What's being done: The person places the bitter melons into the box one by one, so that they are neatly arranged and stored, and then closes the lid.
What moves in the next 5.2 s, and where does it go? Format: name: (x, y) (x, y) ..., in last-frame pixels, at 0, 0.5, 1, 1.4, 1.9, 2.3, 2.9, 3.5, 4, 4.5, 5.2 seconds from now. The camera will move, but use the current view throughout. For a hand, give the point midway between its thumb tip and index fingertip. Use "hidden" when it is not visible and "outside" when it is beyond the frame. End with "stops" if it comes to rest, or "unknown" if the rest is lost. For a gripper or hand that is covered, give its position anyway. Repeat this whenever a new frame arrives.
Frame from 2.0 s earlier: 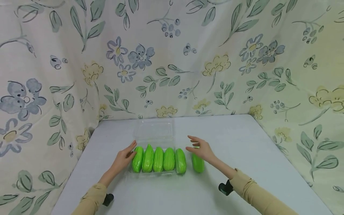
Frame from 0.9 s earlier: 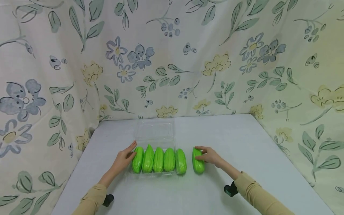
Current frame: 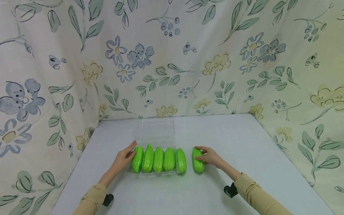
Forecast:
green bitter melon: (198, 160) (198, 160) (198, 160) (198, 153) (198, 144) (196, 142) (185, 142) (169, 146) (155, 151) (149, 151) (142, 155)
right hand: (195, 154) (195, 154) (195, 154) (197, 146) (198, 137) (196, 135) (185, 135) (168, 139) (154, 143) (149, 143) (143, 148)

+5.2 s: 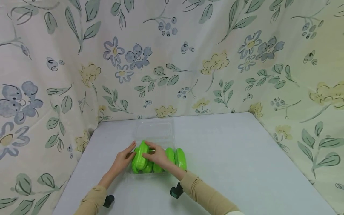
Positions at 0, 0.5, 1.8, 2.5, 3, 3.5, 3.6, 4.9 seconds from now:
right hand: (142, 149) (139, 151) (142, 150) (155, 149) (169, 144) (181, 144) (181, 145) (177, 156)

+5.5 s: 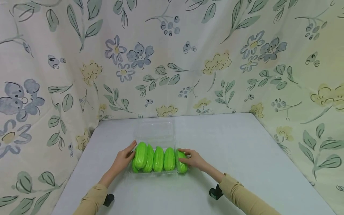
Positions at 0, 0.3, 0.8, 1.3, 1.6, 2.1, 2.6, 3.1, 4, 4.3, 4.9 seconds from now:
green bitter melon: (182, 161) (182, 162) (188, 153) (192, 144) (194, 142) (189, 141) (184, 145) (175, 151) (167, 156) (166, 157) (164, 158)
right hand: (178, 156) (178, 156) (187, 146) (193, 136) (194, 136) (190, 134) (183, 138) (173, 143) (163, 148) (162, 149) (160, 151)

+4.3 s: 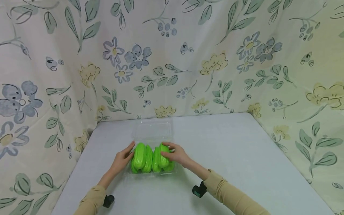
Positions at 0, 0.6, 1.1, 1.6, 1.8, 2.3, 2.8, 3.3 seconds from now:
clear plastic box with hinged lid: (153, 149) (153, 149) (153, 149) (153, 149) (153, 149) (155, 148) (163, 150) (164, 155)
left hand: (133, 149) (132, 146) (128, 142) (128, 136) (130, 137) (133, 136) (140, 138) (137, 145)
right hand: (160, 149) (158, 151) (164, 143) (176, 133) (173, 134) (175, 132) (188, 131) (187, 145)

